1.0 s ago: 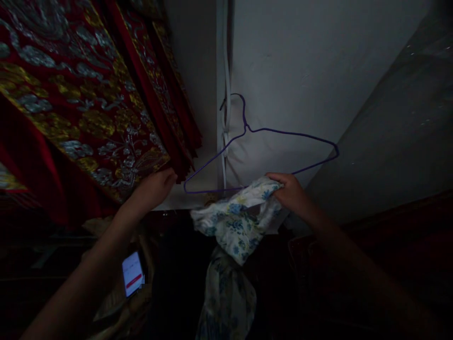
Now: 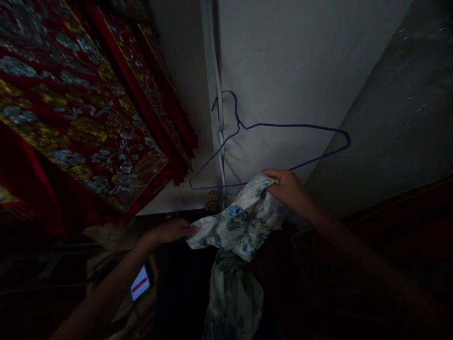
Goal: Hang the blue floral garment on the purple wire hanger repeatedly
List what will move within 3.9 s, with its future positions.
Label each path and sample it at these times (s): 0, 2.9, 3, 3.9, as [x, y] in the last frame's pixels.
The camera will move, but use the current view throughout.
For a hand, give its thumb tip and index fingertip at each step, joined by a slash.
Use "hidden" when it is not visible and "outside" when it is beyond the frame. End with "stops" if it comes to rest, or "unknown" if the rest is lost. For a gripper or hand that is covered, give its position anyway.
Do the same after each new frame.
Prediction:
blue floral garment: [237, 238] [249, 209] [241, 232] [207, 255]
purple wire hanger: [255, 149] [260, 113] [210, 149] [182, 189]
left hand: [198, 226]/[189, 233] [210, 137]/[210, 124] [213, 149]/[212, 137] [179, 170]/[176, 159]
right hand: [268, 187]/[264, 188] [305, 191]/[311, 180] [260, 247]/[264, 226] [262, 189]/[267, 201]

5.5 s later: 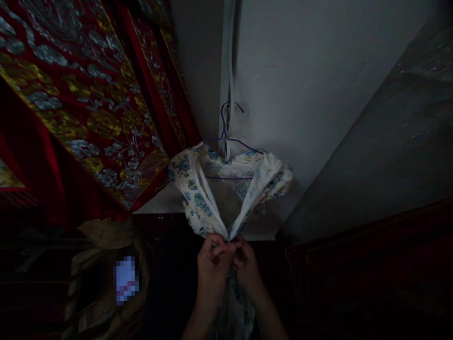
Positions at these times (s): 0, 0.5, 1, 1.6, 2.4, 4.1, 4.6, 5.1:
blue floral garment: [223, 225] [229, 229] [223, 217] [225, 217] [234, 227] [217, 259] [224, 239] [241, 291]
left hand: [237, 244]/[224, 250] [246, 244]/[243, 257] [247, 235]/[240, 246] [241, 228]/[235, 236] [238, 176]/[238, 182] unknown
right hand: [226, 249]/[225, 242] [240, 243]/[237, 244] [244, 245]/[242, 247] [237, 241]/[238, 248] [242, 176]/[237, 171] [234, 220]/[223, 228] [223, 204]/[213, 210] unknown

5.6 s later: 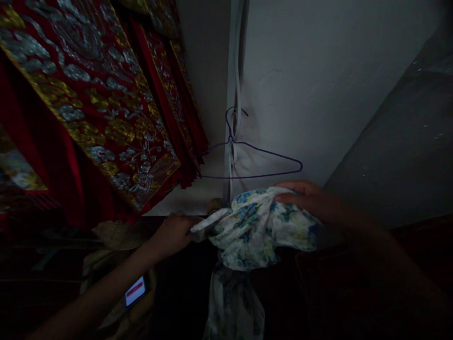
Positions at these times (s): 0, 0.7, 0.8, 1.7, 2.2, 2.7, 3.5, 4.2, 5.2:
blue floral garment: [244, 247] [236, 238] [236, 238] [241, 232] [243, 228] [246, 263] [239, 224] [226, 245] [230, 234]
purple wire hanger: [237, 159] [242, 158] [242, 158] [241, 152] [241, 148] [205, 186] [266, 143] [238, 163] [238, 163]
left hand: [198, 236]/[203, 230] [183, 199]/[188, 199] [185, 183]/[190, 180] unknown
right hand: [272, 202]/[266, 201] [263, 179]/[267, 186] [262, 182]/[264, 188] unknown

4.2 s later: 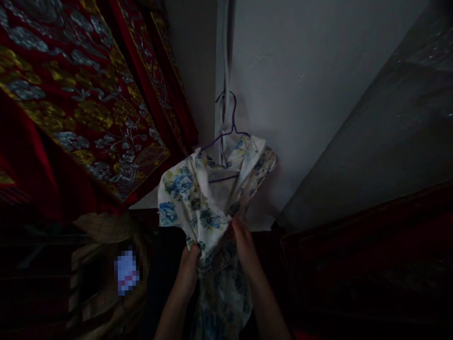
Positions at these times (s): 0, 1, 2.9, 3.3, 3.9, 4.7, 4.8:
blue floral garment: [216, 231] [219, 221] [217, 250] [233, 274] [226, 252] [227, 230] [229, 227]
purple wire hanger: [228, 149] [228, 149] [228, 149] [228, 149] [228, 149] [233, 152] [236, 153]
left hand: [201, 243]/[202, 238] [217, 236]/[219, 235] [176, 220]/[182, 224] [234, 226]/[240, 209] [194, 235]/[188, 239] [183, 204]/[178, 213] [180, 197]/[178, 205]
right hand: [234, 218]/[227, 224] [216, 229]/[216, 245] [232, 235]/[227, 245] [246, 231]/[225, 230] [258, 210]/[253, 196] [244, 173]/[239, 178] [249, 175]/[245, 179]

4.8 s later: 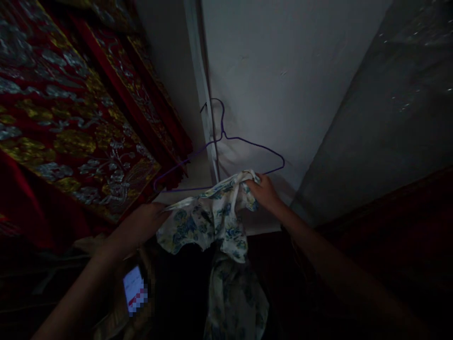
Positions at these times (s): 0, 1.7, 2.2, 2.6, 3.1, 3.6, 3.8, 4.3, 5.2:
blue floral garment: [226, 234] [229, 220] [232, 222] [221, 246] [200, 291] [213, 261] [220, 220] [225, 225] [217, 233]
purple wire hanger: [223, 159] [216, 141] [209, 164] [201, 186] [188, 226] [187, 181] [193, 136] [209, 153] [209, 153]
left hand: [174, 209]/[173, 216] [178, 162]/[180, 159] [166, 146]/[167, 137] [198, 161]/[202, 147] [192, 240]/[193, 235] [156, 192]/[154, 182] [197, 206]/[200, 185] [224, 235]/[226, 238] [214, 245]/[204, 234]

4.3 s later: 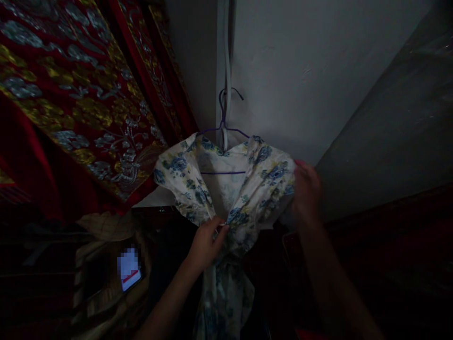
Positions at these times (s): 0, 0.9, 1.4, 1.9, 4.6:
blue floral garment: [230, 217] [223, 224] [225, 211] [233, 227] hidden
left hand: [228, 227]/[229, 230] [218, 235]/[209, 224] [233, 231]/[230, 226] [225, 175]/[224, 160] unknown
right hand: [298, 171]/[298, 170] [224, 234]/[224, 247] [242, 164]/[239, 173] [236, 156]/[232, 166] unknown

